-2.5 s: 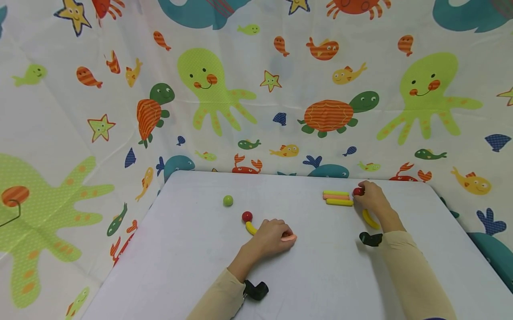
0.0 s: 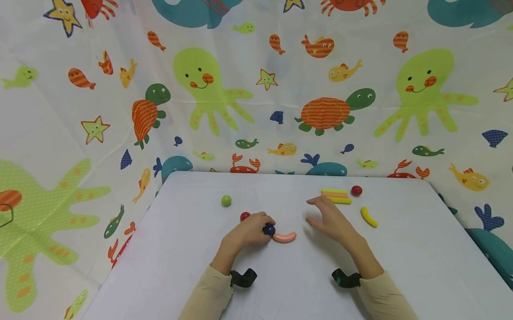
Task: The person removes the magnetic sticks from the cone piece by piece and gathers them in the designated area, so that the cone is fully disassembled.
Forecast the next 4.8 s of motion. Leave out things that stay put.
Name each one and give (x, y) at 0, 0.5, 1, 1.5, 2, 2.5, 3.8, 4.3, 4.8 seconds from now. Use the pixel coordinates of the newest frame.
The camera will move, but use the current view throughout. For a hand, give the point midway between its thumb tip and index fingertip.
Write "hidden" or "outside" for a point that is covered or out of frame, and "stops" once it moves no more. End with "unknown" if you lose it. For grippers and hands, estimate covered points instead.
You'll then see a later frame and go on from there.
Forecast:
curved pink magnetic stick: (285, 238) (294, 235) (298, 234) (299, 233) (299, 233) (299, 233) (303, 232) (304, 232) (309, 225)
dark blue magnetic ball: (269, 229) (280, 229) (284, 228) stops
red magnetic ball: (245, 217) (253, 220) (257, 221) stops
left hand: (268, 233) (279, 230) (283, 229) stops
right hand: (303, 212) (290, 225) (288, 231) (288, 235) (288, 236) (289, 236) (295, 233) (300, 234) (304, 227)

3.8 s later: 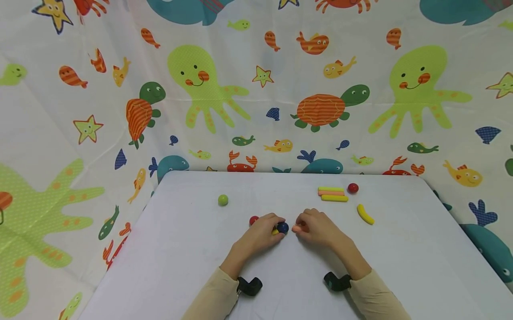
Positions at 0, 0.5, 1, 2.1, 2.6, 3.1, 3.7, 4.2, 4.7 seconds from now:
curved pink magnetic stick: (300, 229) (301, 229) (305, 223) (338, 211) (345, 211) (347, 209) (350, 209) stops
right hand: (292, 231) (297, 232) (300, 225) (333, 212) (343, 215) (346, 213) (348, 212) (346, 209) (337, 206)

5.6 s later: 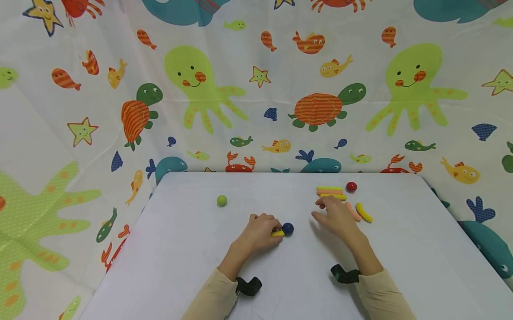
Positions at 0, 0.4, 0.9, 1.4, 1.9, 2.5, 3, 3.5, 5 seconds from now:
dark blue magnetic ball: (288, 228) (289, 230) (288, 229) (290, 229) (292, 227) (293, 227) (294, 226) (303, 217) (361, 190)
right hand: (311, 210) (307, 213) (305, 215) (295, 219) (286, 229) (284, 231) (287, 229) (296, 219) (354, 191)

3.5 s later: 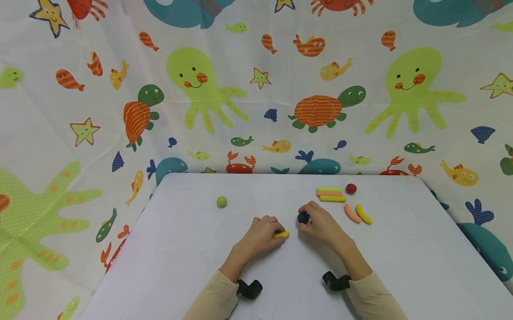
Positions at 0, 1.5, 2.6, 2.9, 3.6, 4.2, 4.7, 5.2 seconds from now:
dark blue magnetic ball: (303, 218) (361, 191) (361, 195) stops
curved yellow magnetic stick: (280, 236) (278, 235) (277, 236) (277, 236) (277, 236) (280, 235) (288, 232) (289, 230)
red magnetic ball: hidden hidden hidden hidden (262, 228) (265, 226) (274, 227) (276, 228)
left hand: (281, 238) (275, 238) (273, 238) (273, 238) (264, 233) (264, 229) (273, 228) (275, 229)
right hand: (296, 220) (354, 193) (356, 197) (357, 196) (347, 188) (315, 201) (291, 221) (282, 233)

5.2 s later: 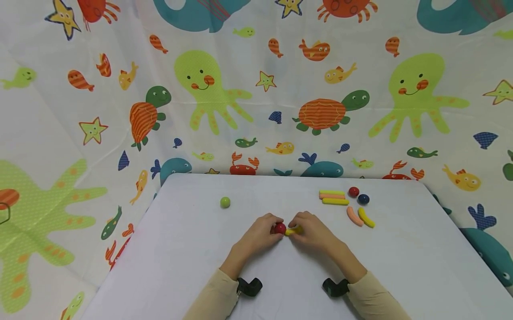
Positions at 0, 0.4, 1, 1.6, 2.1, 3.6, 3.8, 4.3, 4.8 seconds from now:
curved yellow magnetic stick: (293, 231) (293, 233) (295, 233) (298, 232) (310, 223) (339, 213) (342, 211) (344, 211) hidden
red magnetic ball: (280, 228) (280, 229) (281, 229) (280, 229) (280, 229) (279, 227) (279, 227) (266, 218) (244, 207)
left hand: (279, 230) (279, 230) (279, 230) (278, 230) (278, 230) (277, 230) (277, 229) (264, 219) (241, 207)
right hand: (286, 234) (284, 236) (286, 236) (293, 235) (306, 226) (335, 216) (340, 215) (342, 215) (333, 210)

